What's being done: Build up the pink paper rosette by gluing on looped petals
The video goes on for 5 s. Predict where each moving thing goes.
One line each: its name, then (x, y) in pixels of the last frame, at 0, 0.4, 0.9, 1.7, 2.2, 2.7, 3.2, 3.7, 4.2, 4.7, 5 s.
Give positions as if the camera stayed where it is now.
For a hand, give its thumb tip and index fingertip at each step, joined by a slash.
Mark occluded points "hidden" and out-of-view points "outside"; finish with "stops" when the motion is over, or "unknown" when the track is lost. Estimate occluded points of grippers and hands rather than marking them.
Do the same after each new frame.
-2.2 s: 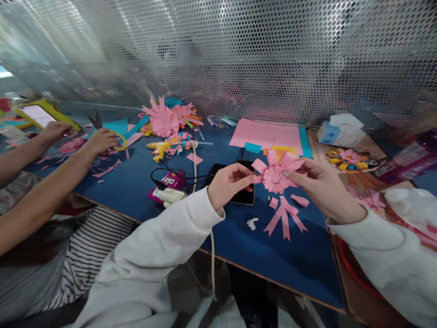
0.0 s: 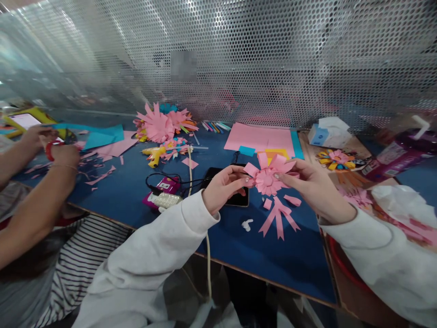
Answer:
pink paper rosette with looped petals: (268, 179) (267, 179) (265, 181) (263, 183) (261, 184) (264, 205) (265, 206) (264, 209) stops
left hand: (251, 179)/(245, 172) (251, 179)/(246, 172) (253, 183)/(247, 177) (255, 191)/(246, 179) (253, 191)/(247, 179) (250, 209)/(251, 203) (253, 211)/(256, 204) (255, 215)/(259, 206) (256, 215)/(259, 203) (257, 216)/(260, 205) (257, 214)/(260, 207)
right hand: (276, 175)/(278, 172) (276, 175)/(277, 172) (273, 178)/(275, 176) (271, 181)/(271, 178) (271, 188)/(270, 184) (288, 221)/(273, 219) (287, 224)/(274, 222) stops

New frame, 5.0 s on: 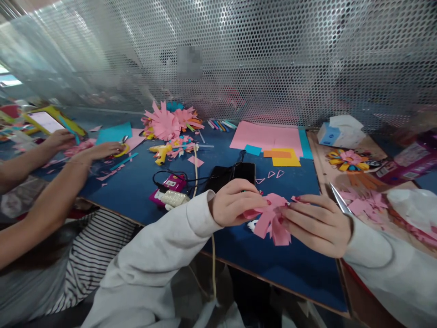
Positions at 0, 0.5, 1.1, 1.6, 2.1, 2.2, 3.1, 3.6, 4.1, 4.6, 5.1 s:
pink paper rosette with looped petals: (272, 212) (272, 211) (278, 180) (284, 177) (287, 184) (287, 184) (286, 183) (294, 174) stops
left hand: (265, 216)/(269, 208) (264, 215)/(269, 203) (263, 195)/(254, 167) (263, 197)/(256, 167) (265, 203)/(266, 195) (265, 201)/(264, 194) (271, 188)/(267, 186) (277, 181)/(272, 178) (280, 179)/(276, 177) (281, 183)/(279, 182) (279, 181)/(277, 180)
right hand: (294, 227)/(282, 226) (296, 229)/(282, 227) (289, 183)/(291, 177) (294, 171)/(294, 163) unknown

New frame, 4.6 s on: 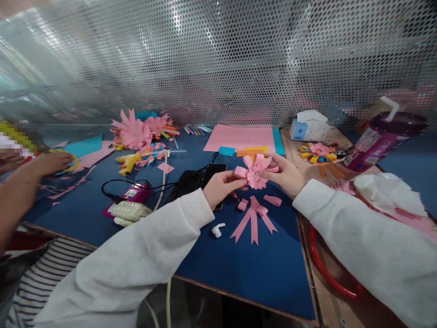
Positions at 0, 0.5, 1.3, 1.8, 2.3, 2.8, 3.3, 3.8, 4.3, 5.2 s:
pink paper rosette with looped petals: (255, 173) (255, 172) (254, 173) (254, 171) (256, 165) (247, 164) (258, 163) (252, 191) stops
left hand: (246, 182)/(245, 181) (245, 181)/(244, 180) (244, 179)/(244, 179) (249, 179)/(243, 178) (239, 163)/(244, 172) (248, 176)/(243, 175) (242, 169)/(235, 187) (252, 220)/(249, 175) (251, 220)/(246, 183) (247, 208)/(235, 206)
right hand: (257, 174)/(257, 156) (255, 172)/(259, 155) (255, 172)/(260, 156) (256, 171)/(261, 153) (259, 164)/(265, 147) (263, 158)/(259, 160) (265, 162)/(266, 153) (260, 185)/(253, 170) (272, 196)/(276, 191) (274, 202)/(271, 196)

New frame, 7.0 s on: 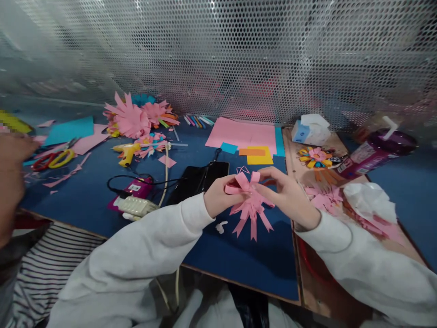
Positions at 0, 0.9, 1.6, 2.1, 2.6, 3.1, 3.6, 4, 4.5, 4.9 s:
pink paper rosette with looped petals: (250, 192) (250, 195) (250, 193) (251, 194) (250, 192) (262, 181) (253, 175) (256, 190) (256, 192) (253, 194)
left hand: (252, 196)/(247, 190) (252, 196)/(249, 191) (252, 194)/(244, 191) (253, 195)/(244, 191) (252, 194)/(243, 190) (244, 182)/(238, 170) (248, 176)/(249, 180) (248, 184)/(246, 184) (250, 215)/(249, 174) (246, 217)/(247, 173)
right hand: (256, 185)/(255, 178) (249, 191)/(251, 185) (251, 190)/(251, 192) (252, 190)/(255, 194) (252, 187)/(249, 190) (266, 175)/(276, 183) (252, 195)/(250, 191) (263, 178)/(260, 170) (261, 183)/(260, 177) (260, 183)/(258, 178)

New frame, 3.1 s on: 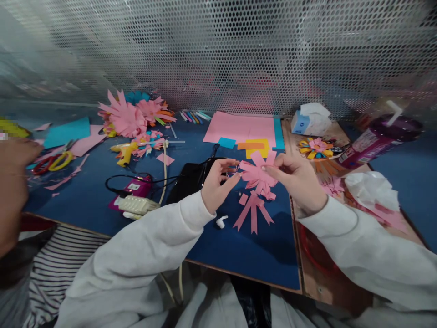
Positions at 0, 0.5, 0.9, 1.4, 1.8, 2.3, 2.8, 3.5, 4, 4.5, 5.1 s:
pink paper rosette with looped petals: (260, 175) (250, 169) (254, 183) (255, 186) stops
left hand: (242, 176)/(235, 164) (245, 170)/(247, 174) (246, 179)/(244, 178) (250, 209)/(247, 168) (246, 211)/(245, 167) (245, 209)/(245, 166) (244, 209)/(245, 166) (242, 205)/(244, 190) (244, 199)/(241, 199) stops
right hand: (264, 168)/(275, 176) (250, 189)/(248, 185) (262, 172)/(258, 163) (260, 177)/(258, 171) (259, 176)/(257, 172) (260, 177)/(258, 171) (260, 177)/(258, 171) (259, 176)/(258, 171) (259, 177)/(258, 171) (259, 177)/(258, 173) (264, 173)/(260, 171)

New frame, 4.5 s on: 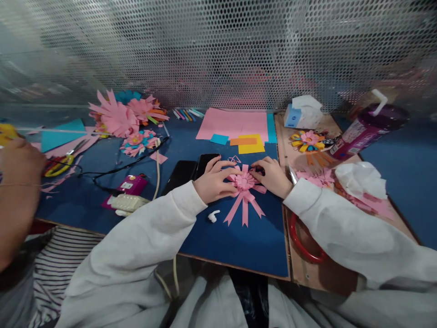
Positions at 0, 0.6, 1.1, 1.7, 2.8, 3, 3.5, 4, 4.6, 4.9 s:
left hand: (237, 194)/(235, 195) (237, 196)/(235, 192) (238, 197)/(238, 179) (231, 183)/(231, 181) (236, 202)/(241, 195) (237, 203)/(239, 198) (237, 203)/(239, 200) (238, 204)/(239, 199) (237, 199)/(240, 195) (237, 193)/(236, 187)
right hand: (251, 172)/(250, 168) (255, 168)/(251, 166) (261, 192)/(259, 188) (261, 192)/(258, 192) (257, 199)/(251, 197) (256, 199)/(249, 197) (259, 200)/(251, 198) (261, 198)/(255, 198) (261, 198)/(253, 197) (263, 194)/(258, 192)

